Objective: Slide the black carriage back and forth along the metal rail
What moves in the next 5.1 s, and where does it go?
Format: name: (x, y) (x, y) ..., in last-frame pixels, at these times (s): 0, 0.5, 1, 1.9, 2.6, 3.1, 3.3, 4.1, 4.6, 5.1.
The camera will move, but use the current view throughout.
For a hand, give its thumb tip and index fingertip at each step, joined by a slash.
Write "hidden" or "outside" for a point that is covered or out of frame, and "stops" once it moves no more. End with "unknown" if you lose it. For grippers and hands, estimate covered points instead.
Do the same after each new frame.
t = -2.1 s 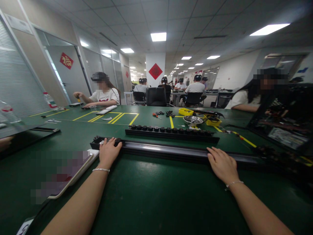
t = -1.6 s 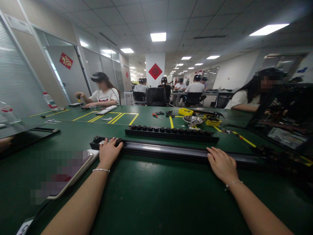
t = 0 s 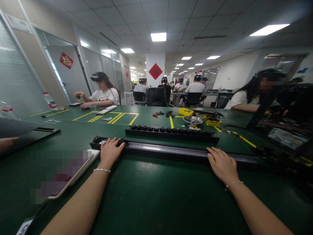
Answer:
small black rail carriage: (121, 142) (122, 141) (122, 141) (124, 142) (124, 142) (125, 142) stops

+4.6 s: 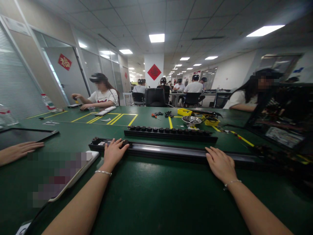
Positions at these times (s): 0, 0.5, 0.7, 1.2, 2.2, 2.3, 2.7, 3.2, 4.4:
small black rail carriage: (126, 143) (127, 143) (127, 143) (129, 144) (130, 143) (130, 143) (131, 144) (132, 144) (133, 144)

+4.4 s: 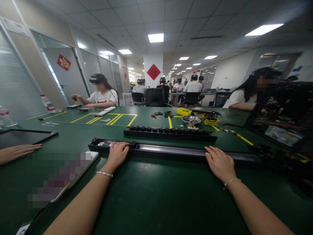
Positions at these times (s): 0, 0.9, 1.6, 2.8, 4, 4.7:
small black rail carriage: (133, 144) (136, 145) (137, 145) (140, 145) (141, 146) (143, 146)
left hand: (127, 146)/(130, 145) (130, 148)/(133, 146) (131, 148)/(134, 146) (135, 150)/(136, 147) (135, 153)/(137, 146) (136, 153)/(139, 146)

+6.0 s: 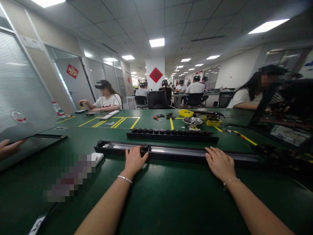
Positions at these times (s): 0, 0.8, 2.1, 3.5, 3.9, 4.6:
small black rail carriage: (145, 149) (148, 148) (153, 148) (154, 149) (156, 149) (158, 148)
left hand: (147, 153)/(142, 147) (146, 153)/(145, 148) (147, 154)/(148, 148) (149, 157)/(151, 148) (151, 159)/(153, 148) (151, 159)/(154, 149)
right hand: (207, 153)/(206, 149) (208, 153)/(206, 149) (208, 153)/(206, 149) (165, 161)/(161, 151) stops

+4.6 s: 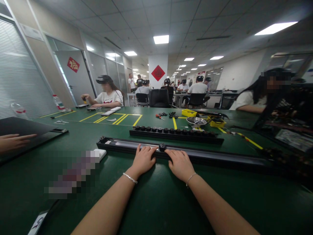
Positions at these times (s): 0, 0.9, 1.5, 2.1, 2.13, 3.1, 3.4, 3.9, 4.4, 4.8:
small black rail carriage: (162, 148) (164, 147) (166, 148) (167, 149) (168, 148) (170, 148) (171, 149) (173, 149) stops
right hand: (170, 161)/(165, 152) (172, 162)/(166, 152) (174, 162)/(168, 152) (176, 162)/(170, 152) (176, 162)/(170, 152) (178, 160)/(173, 153) (179, 160)/(173, 152) (180, 160)/(175, 153) stops

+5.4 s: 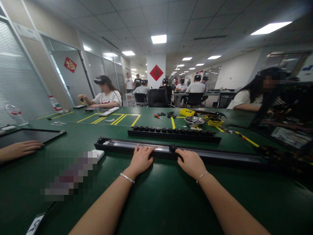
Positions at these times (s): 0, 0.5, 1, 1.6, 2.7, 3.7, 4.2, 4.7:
small black rail carriage: (173, 148) (175, 148) (176, 149) (177, 149) (178, 149) (182, 149) (184, 149) (185, 149)
right hand: (179, 157)/(175, 153) (180, 156)/(178, 154) (181, 156)/(179, 155) (181, 156)/(180, 155) (182, 154)/(181, 155) (186, 153)/(186, 156) (189, 153)/(188, 156) (190, 152)/(189, 156)

